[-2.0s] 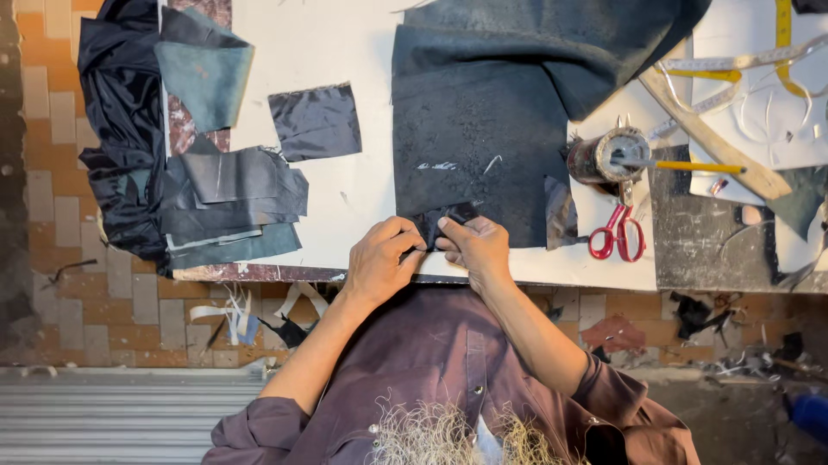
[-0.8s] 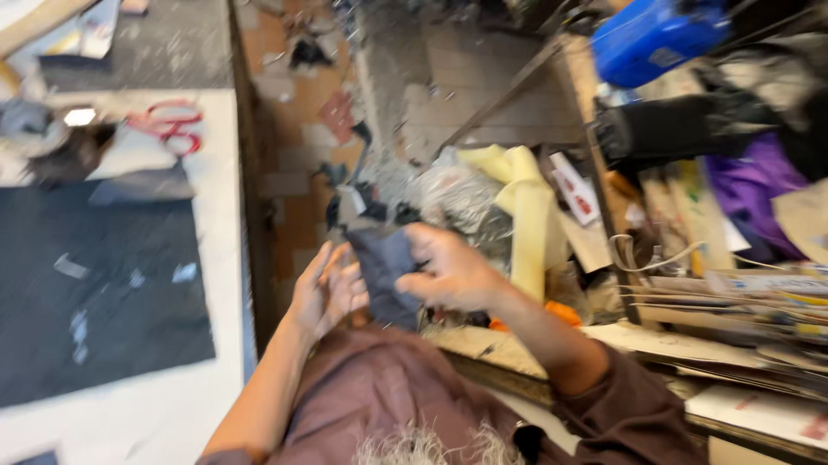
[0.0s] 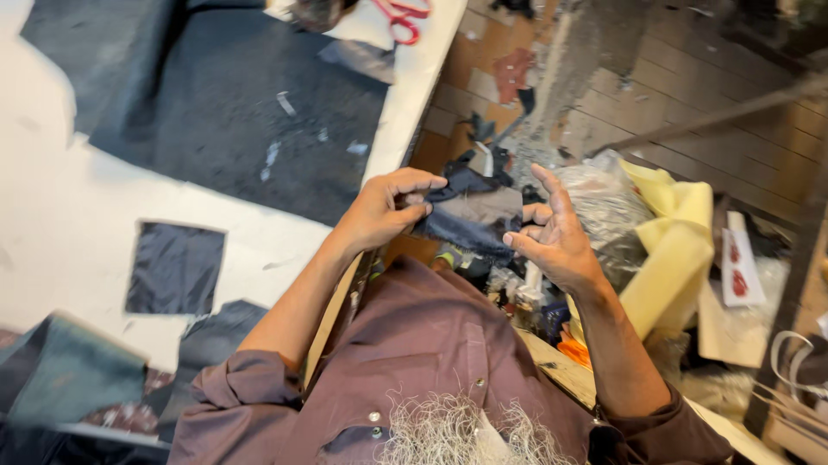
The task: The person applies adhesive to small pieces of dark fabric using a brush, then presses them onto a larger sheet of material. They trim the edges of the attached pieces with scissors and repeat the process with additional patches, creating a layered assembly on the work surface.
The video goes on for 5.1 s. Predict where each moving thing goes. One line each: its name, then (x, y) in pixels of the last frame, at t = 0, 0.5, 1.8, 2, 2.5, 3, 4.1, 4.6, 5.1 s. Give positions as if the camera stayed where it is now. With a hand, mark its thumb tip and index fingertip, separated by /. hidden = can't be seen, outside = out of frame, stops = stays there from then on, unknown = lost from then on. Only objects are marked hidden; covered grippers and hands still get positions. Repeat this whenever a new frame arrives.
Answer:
dark frayed fabric square: (471, 217) (234, 229) (377, 213) (370, 211) (348, 239) (425, 340) (524, 387) (563, 409) (545, 449)
left hand: (424, 212)/(441, 189) (306, 207)/(309, 159) (344, 214)/(359, 172) (338, 210)/(351, 167) (331, 225)/(341, 168) (429, 307)/(397, 242) (459, 315)/(421, 252) (487, 324)/(457, 263) (501, 350)/(472, 287)
right hand: (512, 241)/(533, 176) (389, 216)/(392, 171) (417, 229)/(426, 183) (409, 226)/(418, 179) (404, 239)/(425, 184) (427, 298)/(422, 263) (455, 312)/(458, 261) (471, 317)/(480, 264) (486, 327)/(490, 274)

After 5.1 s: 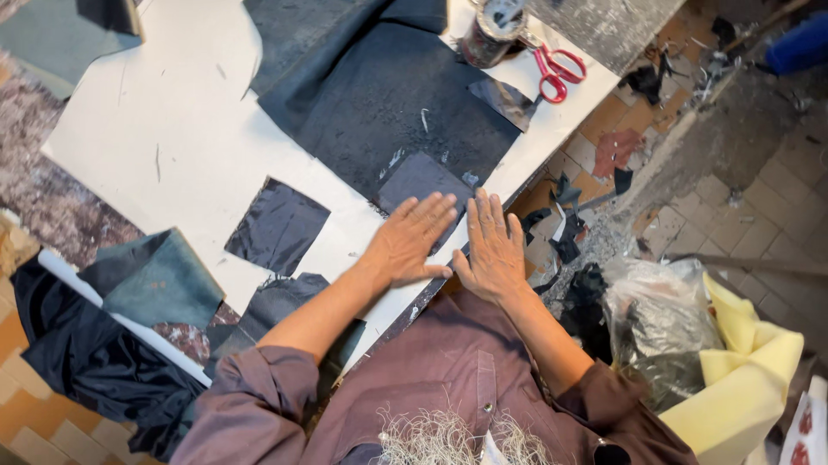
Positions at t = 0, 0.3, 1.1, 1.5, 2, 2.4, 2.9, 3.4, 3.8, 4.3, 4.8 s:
dark frayed fabric square: (422, 187) (422, 187) (422, 187) (422, 187) (383, 226) (385, 214) (386, 203) (388, 196) stops
large dark leather sheet: (382, 90) (382, 90) (382, 90) (382, 90) (382, 90) (330, 70) (325, 65) (322, 52) stops
glue can: (492, 32) (492, 32) (492, 32) (492, 32) (492, 32) (492, 32) (492, 32) (492, 32) (492, 32) (492, 32) outside
left hand: (456, 273)/(453, 202) (464, 258)/(441, 186) (430, 244)/(366, 214) (413, 277)/(375, 240) (400, 264)/(385, 238) (366, 187)/(356, 176) (359, 177)/(344, 164) (366, 180)/(339, 156) (368, 186)/(304, 142) (368, 173)/(302, 131) (423, 202)/(395, 160)
right hand: (453, 253)/(475, 199) (472, 241)/(473, 210) (500, 221)/(486, 212) (430, 242)/(417, 239) (426, 229)/(416, 225) (399, 143)/(397, 149) (396, 148)/(391, 139) (460, 87)/(466, 71) (427, 237)/(399, 220) (431, 160)/(416, 139) (409, 36)/outside

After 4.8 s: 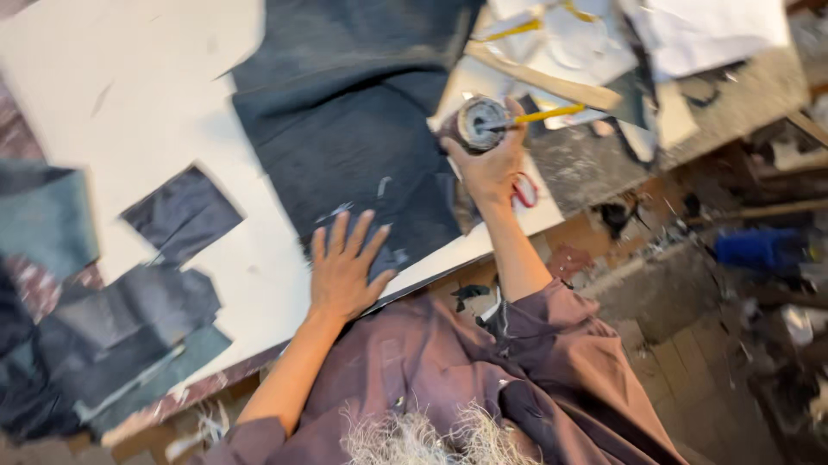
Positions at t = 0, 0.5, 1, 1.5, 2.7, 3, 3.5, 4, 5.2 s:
glue can: (479, 127) (548, 136) (566, 122) stops
yellow-handled brush: (534, 118) (602, 132) (579, 92) stops
red-handled scissors: (520, 187) (520, 187) (520, 187) (520, 187) (520, 187) (520, 187) (522, 166) (437, 257) (419, 219)
long dark satin strip: (632, 52) (632, 52) (632, 52) hidden (457, 78) (447, 128) (441, 131) (432, 134) (453, 101)
left hand: (394, 273)/(386, 226) (383, 275)/(377, 232) (380, 274)/(373, 230) (403, 223)/(382, 187) (378, 160)/(390, 136) (373, 190)/(343, 162) (347, 210)/(333, 190) (343, 233)/(317, 207) (350, 209)/(319, 179)
right hand: (445, 133)/(521, 83) (533, 151)/(602, 114) (679, 71)/(709, 54) unknown

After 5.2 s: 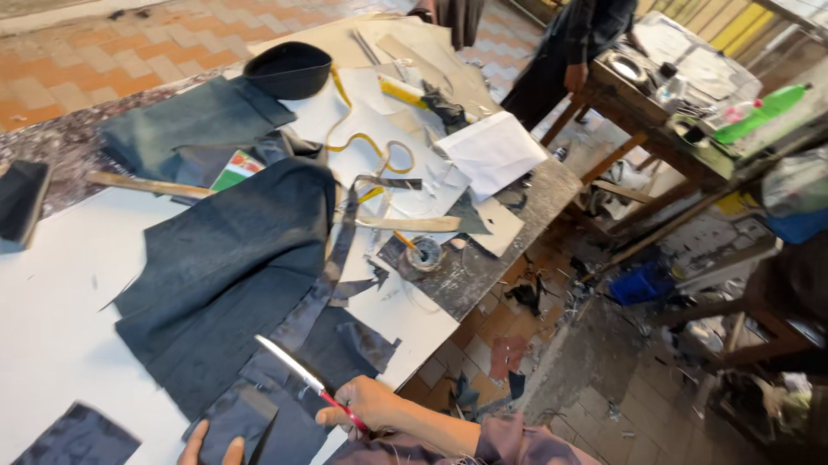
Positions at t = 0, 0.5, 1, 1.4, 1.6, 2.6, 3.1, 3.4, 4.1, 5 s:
red-handled scissors: (320, 390) (364, 337) (354, 351) (407, 334) (596, 347) outside (568, 414) (447, 402) (368, 429) (349, 441)
small dark satin patch: (237, 424) (324, 380) (335, 381) (184, 338) hidden hidden (338, 346) (300, 364) (298, 395) (286, 416)
left hand: (246, 407)/(209, 387) (326, 378)/(295, 343) (341, 388)/(333, 377) (190, 318)/(182, 307) (406, 383)/(403, 366) unknown
right hand: (315, 422)/(339, 423) (338, 392)/(361, 385) (356, 397)/(364, 382) (402, 379)/(412, 368) (577, 358)/(566, 367) outside (551, 430)/(542, 438) (449, 441)/(462, 449) (377, 452)/(391, 464) outside

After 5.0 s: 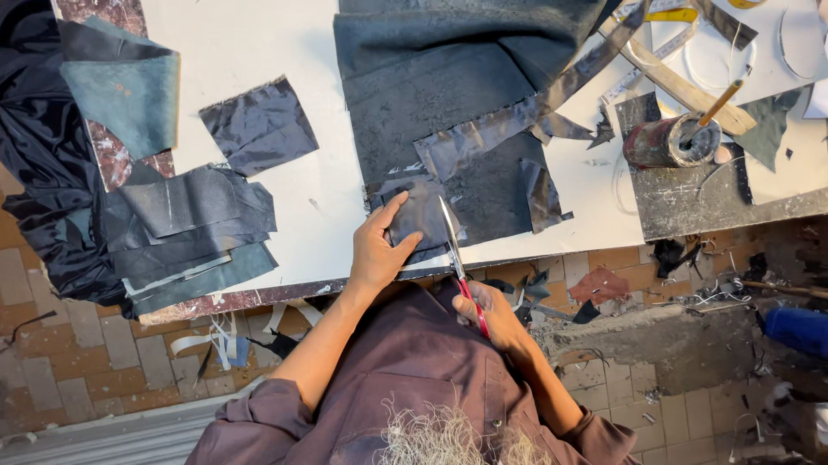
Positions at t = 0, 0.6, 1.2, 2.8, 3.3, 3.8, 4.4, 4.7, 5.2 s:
yellow-handled brush: (713, 111) (713, 111) (713, 111) outside outside (643, 188) (491, 215) (445, 231) (469, 216)
red-handled scissors: (461, 274) (460, 272) (517, 231) (540, 176) stops
small dark satin patch: (420, 216) (418, 220) (408, 209) (638, 108) (580, 128) (501, 166) (403, 213) (378, 220) (396, 212)
left hand: (420, 237)/(406, 195) (420, 242)/(404, 199) (409, 219)/(407, 187) (660, 169)/(662, 108) (590, 156)/(580, 105) (394, 184)/(402, 141) (369, 231)/(360, 213) (361, 230)/(350, 214) (382, 233)/(379, 198)
right hand: (456, 300)/(456, 304) (457, 302)/(463, 315) (496, 262)/(515, 269) (822, 144)/(788, 155) outside/(804, 210) (631, 182)/(608, 181) (477, 210)/(470, 206) (435, 229)/(426, 221) (463, 211)/(459, 208)

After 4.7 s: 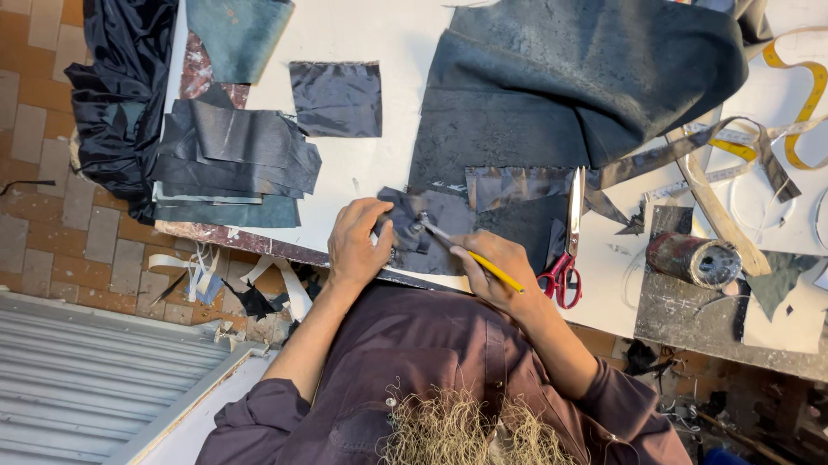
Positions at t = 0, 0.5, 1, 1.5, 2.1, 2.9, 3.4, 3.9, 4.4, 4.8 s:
yellow-handled brush: (472, 256) (503, 250) (496, 250) (545, 237) (488, 233) (527, 251) (536, 263) (606, 269) (546, 295) (512, 266)
small dark satin patch: (406, 221) (425, 220) (426, 225) (424, 222) (429, 225) (429, 222) (431, 219) (419, 226) (428, 222) (441, 218)
left hand: (387, 223)/(384, 205) (404, 234)/(416, 201) (397, 249)/(414, 194) (397, 250)/(415, 194) (396, 252)/(415, 192) (399, 251)/(417, 191) stops
right hand: (458, 250)/(453, 239) (490, 244)/(487, 240) (483, 243)/(478, 237) (518, 230)/(512, 229) (483, 225)/(479, 225) (501, 236)/(504, 238) (512, 254)/(507, 254) (575, 255)/(563, 257) (513, 268)/(517, 265) (495, 254)/(499, 245)

